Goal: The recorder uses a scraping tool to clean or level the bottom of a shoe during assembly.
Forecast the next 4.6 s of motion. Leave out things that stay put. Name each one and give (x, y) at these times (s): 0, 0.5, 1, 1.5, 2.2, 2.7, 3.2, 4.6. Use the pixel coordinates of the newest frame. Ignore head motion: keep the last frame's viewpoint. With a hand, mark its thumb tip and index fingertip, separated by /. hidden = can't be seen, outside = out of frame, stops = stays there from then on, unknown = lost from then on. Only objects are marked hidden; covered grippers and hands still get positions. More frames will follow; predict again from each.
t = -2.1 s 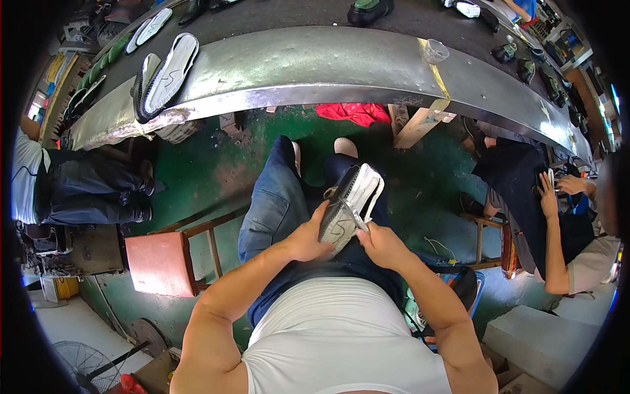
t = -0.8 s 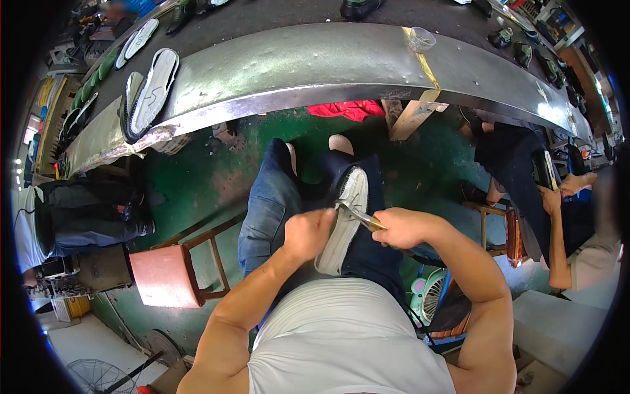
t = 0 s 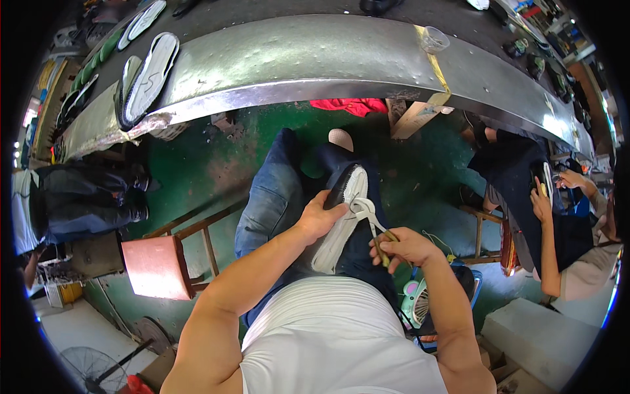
metal lasting pliers: (374, 225) (374, 237) (346, 247) (352, 263) (362, 211) (374, 213) (372, 211) (350, 232)
black shoe with white bottom on green last: (340, 219) (337, 219) (339, 218) (341, 220) (338, 217) (292, 125) outside outside
black shoe with white bottom on green last: (151, 78) (151, 78) (151, 78) (151, 78) (151, 78) (151, 78) (151, 78) (306, 219)
left hand: (347, 206)/(336, 193) (349, 209)/(335, 198) (346, 208)/(334, 198) (336, 231)/(323, 197) (329, 249)/(315, 207) (261, 162)/(262, 119) (285, 4)/outside (304, 196)/(295, 161)
right hand: (378, 240)/(373, 244) (381, 255)/(383, 253) (362, 262)/(367, 250) (370, 272)/(372, 265) (367, 225)/(372, 235) (379, 223)/(371, 232) (379, 218)/(367, 230) (352, 259)/(349, 247)

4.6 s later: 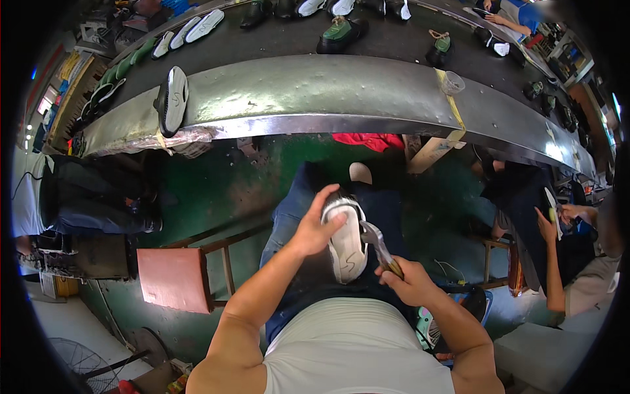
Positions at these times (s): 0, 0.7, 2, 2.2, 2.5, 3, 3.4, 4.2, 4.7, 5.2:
metal lasting pliers: (381, 251) (359, 225) (388, 216) (395, 217) (386, 256) (381, 250) (390, 226) (389, 236) (410, 247) (386, 253)
black shoe with white bottom on green last: (345, 238) (343, 239) (360, 234) (364, 234) (363, 235) (365, 229) (364, 228) (365, 233) (369, 223) (362, 240)
left hand: (344, 218)/(337, 187) (336, 209)/(333, 189) (345, 233)/(349, 209) (351, 249)/(352, 218) (358, 263)/(343, 225) (346, 229)/(342, 220) (359, 237)/(363, 214) (357, 265)/(350, 226) (389, 204)/(377, 172) (348, 241)/(346, 238)
right hand: (383, 275)/(379, 265) (365, 244)/(368, 238) (378, 240)/(383, 232) (388, 240)/(393, 234) (398, 269)/(398, 254) (391, 265)/(393, 250) (398, 245)/(403, 243) (393, 251)/(395, 258) (406, 266)/(403, 261) (393, 271)/(392, 261)

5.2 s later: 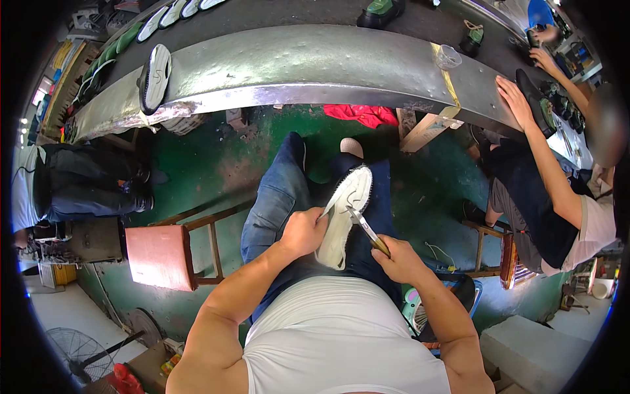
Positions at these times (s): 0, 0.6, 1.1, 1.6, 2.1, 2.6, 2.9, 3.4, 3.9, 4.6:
metal lasting pliers: (368, 231) (368, 229) (362, 213) (352, 216) (369, 214) (376, 201) (365, 171) (379, 206) (358, 232) (365, 260)
left hand: (327, 218)/(326, 214) (339, 217)/(330, 225) (328, 196)/(340, 202) (326, 194)/(322, 194) (344, 191)/(342, 189) (344, 189)/(340, 189) (347, 191)/(339, 189) (348, 196)/(346, 190) (348, 196)/(348, 190) (348, 222)/(324, 193)
right hand: (374, 252)/(375, 240) (377, 252)/(380, 247) (377, 228)/(386, 227) (353, 231)/(354, 237) (378, 230)/(370, 233) (391, 214)/(384, 217) (371, 184)/(372, 197) (384, 223)/(386, 223) (372, 245)/(372, 232) (376, 275)/(378, 276)

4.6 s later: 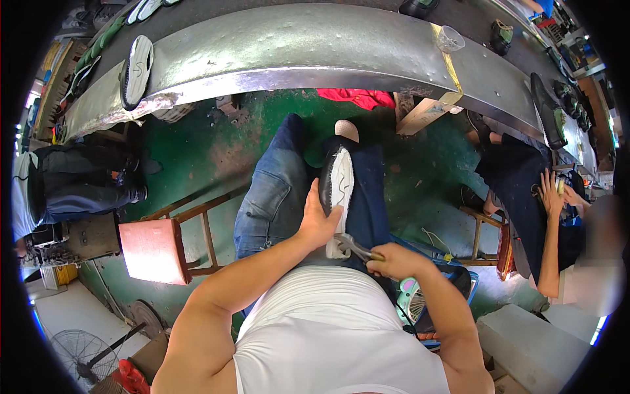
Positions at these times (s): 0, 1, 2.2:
metal lasting pliers: (358, 249) (383, 99) (376, 71)
black shoe with white bottom on green last: (338, 200) (253, 78) (371, 8)
left hand: (340, 210)/(316, 179) (243, 89)/(247, 56) outside
right hand: (370, 266)/(372, 266) (394, 114)/(407, 97) (388, 84)/(394, 62)

